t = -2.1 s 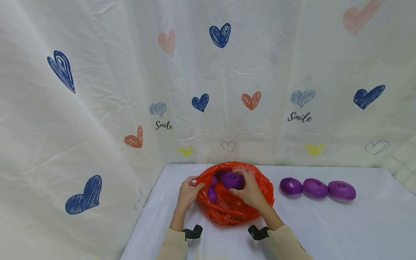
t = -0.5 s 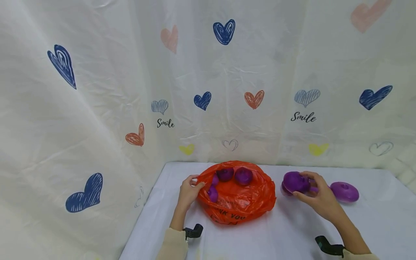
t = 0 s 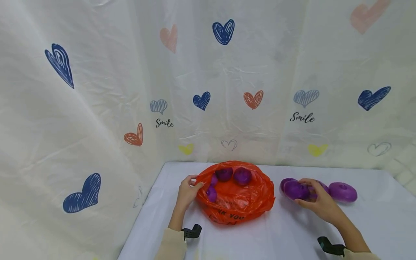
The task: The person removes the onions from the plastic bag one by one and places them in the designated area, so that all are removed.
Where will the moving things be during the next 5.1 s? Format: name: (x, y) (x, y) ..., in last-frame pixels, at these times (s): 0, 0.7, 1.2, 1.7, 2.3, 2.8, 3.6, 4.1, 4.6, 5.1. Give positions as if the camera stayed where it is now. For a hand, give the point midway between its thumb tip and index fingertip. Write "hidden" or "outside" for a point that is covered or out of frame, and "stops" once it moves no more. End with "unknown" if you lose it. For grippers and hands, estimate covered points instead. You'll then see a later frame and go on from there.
purple onion: (296, 190) (295, 193) (295, 200) (297, 204) stops
right hand: (304, 191) (302, 194) (303, 200) (304, 205) (305, 205) (306, 205) (307, 193) (292, 191) (271, 199) (253, 195)

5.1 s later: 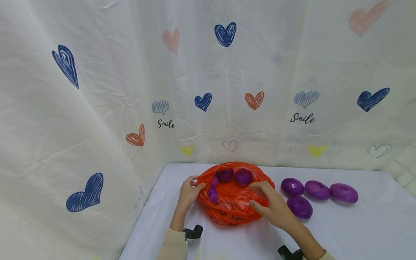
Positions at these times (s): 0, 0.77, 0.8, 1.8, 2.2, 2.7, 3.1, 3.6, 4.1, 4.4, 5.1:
purple onion: (244, 177) (244, 177) (244, 177) (240, 181) (237, 186) (236, 188) (235, 188) (236, 185) (240, 184) (244, 183) (262, 180)
right hand: (255, 195) (241, 181) (242, 181) (245, 181) (241, 186) (239, 188) (238, 189) (239, 186) (243, 185) (248, 184) (267, 181)

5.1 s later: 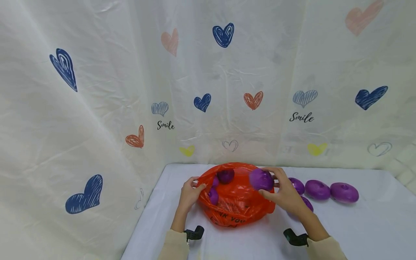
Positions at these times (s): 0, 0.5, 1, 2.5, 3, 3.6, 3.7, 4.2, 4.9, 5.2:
purple onion: (261, 181) (275, 180) (291, 183) (326, 199) (328, 202) (327, 207) stops
right hand: (266, 181) (281, 181) (298, 184) (335, 199) (337, 201) (337, 207) stops

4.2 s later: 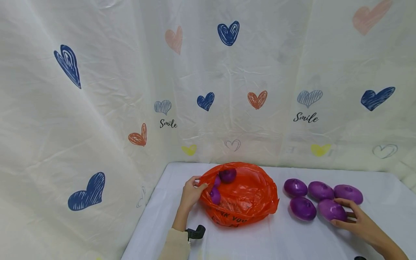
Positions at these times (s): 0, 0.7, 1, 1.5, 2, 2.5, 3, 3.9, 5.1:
right hand: (340, 209) (340, 209) (341, 209) (341, 200) (313, 193) (266, 193) (239, 188) (224, 196) (223, 196)

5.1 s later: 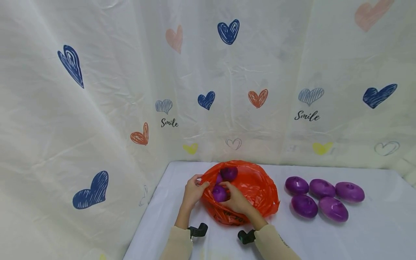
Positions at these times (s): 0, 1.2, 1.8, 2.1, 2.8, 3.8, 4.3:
purple onion: (220, 193) (240, 182) (263, 182) (279, 180) (307, 177) (340, 182) (353, 190)
right hand: (224, 194) (248, 185) (272, 183) (288, 182) (318, 179) (351, 181) (366, 187)

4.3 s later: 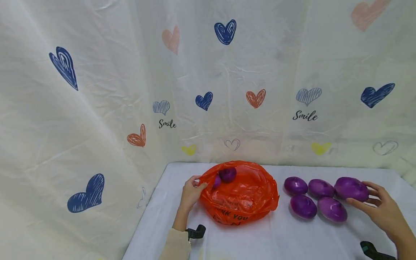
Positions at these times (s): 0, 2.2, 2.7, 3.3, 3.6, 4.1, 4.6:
purple onion: (352, 190) hidden hidden (361, 212) stops

